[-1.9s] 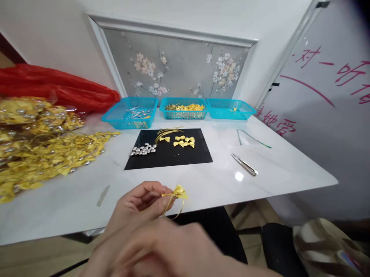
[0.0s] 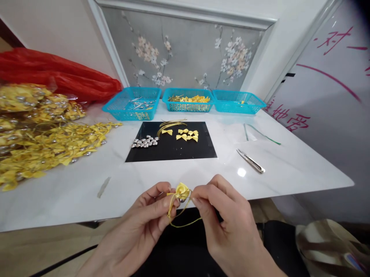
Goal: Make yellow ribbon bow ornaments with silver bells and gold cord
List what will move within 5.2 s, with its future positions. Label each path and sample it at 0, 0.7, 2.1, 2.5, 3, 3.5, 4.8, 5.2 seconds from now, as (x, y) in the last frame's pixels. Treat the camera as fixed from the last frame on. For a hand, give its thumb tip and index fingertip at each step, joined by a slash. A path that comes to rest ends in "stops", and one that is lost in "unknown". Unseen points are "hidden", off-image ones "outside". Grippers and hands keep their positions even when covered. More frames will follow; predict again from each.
yellow ribbon bow with silver bell and gold cord loop: (180, 192) (182, 194) (180, 193) (181, 196) (179, 195) (178, 199) (178, 213) (179, 213)
sewing needle with yellow thread: (189, 197) (189, 198) (187, 198) (188, 199) (186, 200) (186, 202) (185, 214) (186, 214)
left hand: (176, 203)/(164, 189) (179, 204)/(168, 190) (173, 202)/(167, 189) (174, 205)/(170, 191) (179, 202)/(170, 190) (180, 208)/(170, 200) (176, 220)/(168, 214) (175, 220)/(169, 213)
right hand: (202, 197)/(190, 207) (198, 194)/(191, 209) (199, 195)/(189, 206) (195, 192)/(191, 210) (196, 199)/(188, 213) (196, 197)/(189, 213) (203, 203)/(185, 216) (205, 202)/(187, 215)

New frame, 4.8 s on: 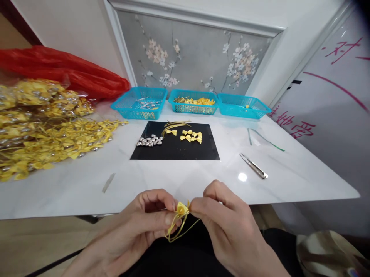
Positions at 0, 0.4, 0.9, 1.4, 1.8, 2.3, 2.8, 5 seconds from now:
yellow ribbon bow with silver bell and gold cord loop: (182, 210) (183, 210) (181, 213) (182, 211) (184, 205) (182, 203) (174, 193) (184, 214)
sewing needle with yellow thread: (188, 212) (190, 212) (188, 215) (189, 215) (189, 211) (188, 205) hidden hidden
left hand: (180, 217)/(172, 210) (180, 217)/(173, 210) (180, 218)/(172, 213) (181, 217)/(172, 213) (185, 210)/(176, 208) (181, 204)/(175, 203) (174, 198)/(168, 198) (193, 209)/(189, 201)
right hand: (206, 202)/(189, 214) (209, 201)/(191, 213) (206, 204)/(190, 219) (198, 205)/(188, 216) (210, 199)/(198, 192) (200, 203)/(188, 214) (186, 214)/(176, 216) (53, 182)/(52, 190)

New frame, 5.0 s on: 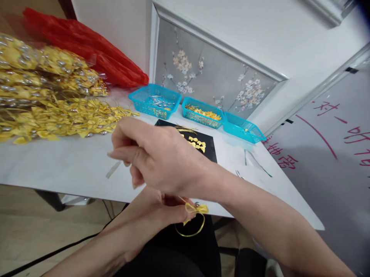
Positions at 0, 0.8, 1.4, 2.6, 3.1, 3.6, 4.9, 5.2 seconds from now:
yellow ribbon bow with silver bell and gold cord loop: (195, 209) (187, 202) (193, 201) (192, 204) (189, 198) (188, 196) (188, 204) (188, 203)
left hand: (204, 206)/(200, 199) (189, 202)/(184, 199) (195, 196)/(192, 194) (191, 204)/(197, 207) (187, 198)/(190, 202) (182, 200)/(188, 204) (185, 206)/(186, 207) (188, 204)/(185, 204)
right hand: (111, 152)/(126, 157) (206, 170)/(203, 176) (200, 198)/(198, 208) (204, 206)/(195, 204) unknown

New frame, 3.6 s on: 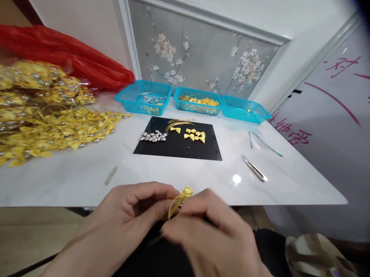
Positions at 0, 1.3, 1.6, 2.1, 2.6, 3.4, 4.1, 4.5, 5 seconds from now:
yellow ribbon bow with silver bell and gold cord loop: (184, 196) (183, 205) (184, 203) (185, 202) (187, 201) (186, 201) (186, 197) (188, 197) (190, 203)
left hand: (177, 201)/(184, 204) (180, 208)/(180, 209) (182, 206)/(180, 205) (188, 198)/(184, 205) (184, 202)/(183, 204) (188, 202)/(184, 209) (190, 201)/(182, 203) (198, 202)/(185, 206) (192, 202)/(187, 206)
right hand: (172, 221)/(164, 225) (201, 214)/(185, 220) (202, 216)/(186, 215) (203, 216)/(186, 210) (204, 215)/(186, 211) (204, 213)/(188, 206) (205, 210)/(187, 201) (207, 207)/(190, 202) (206, 203)/(191, 207)

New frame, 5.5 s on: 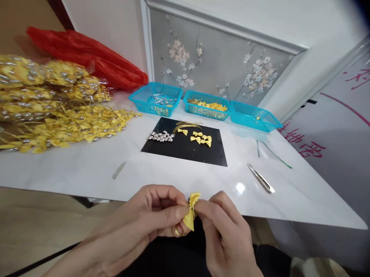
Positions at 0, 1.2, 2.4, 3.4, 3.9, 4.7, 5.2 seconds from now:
yellow ribbon bow with silver bell and gold cord loop: (191, 209) (191, 211) (189, 199) (178, 194) (174, 185) (185, 199) (185, 191)
left hand: (195, 208)/(188, 213) (197, 214)/(187, 216) (182, 196)/(188, 208) (173, 199)/(181, 213) (164, 192)/(169, 197) (174, 200)/(183, 207) (170, 195)/(182, 204)
right hand: (207, 210)/(189, 211) (205, 210)/(189, 218) (194, 198)/(187, 200) (192, 194)/(181, 210) unknown

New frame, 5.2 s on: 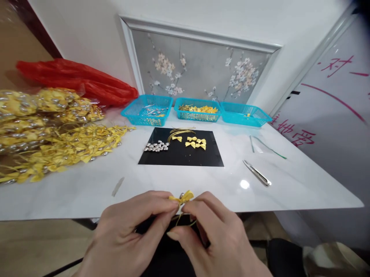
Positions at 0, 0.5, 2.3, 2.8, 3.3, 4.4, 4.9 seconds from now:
yellow ribbon bow with silver bell and gold cord loop: (182, 199) (182, 198) (180, 185) (186, 193) (185, 197) (186, 200) (186, 195)
sewing needle with yellow thread: hidden (184, 203) hidden hidden hidden hidden (202, 193)
left hand: (169, 205)/(180, 212) (168, 204)/(178, 215) (174, 193)/(180, 194) (186, 199)/(188, 208) (184, 197)/(185, 211) (189, 199)/(193, 209) (187, 192)/(185, 206)
right hand: (183, 217)/(179, 219) (195, 217)/(190, 238) unknown

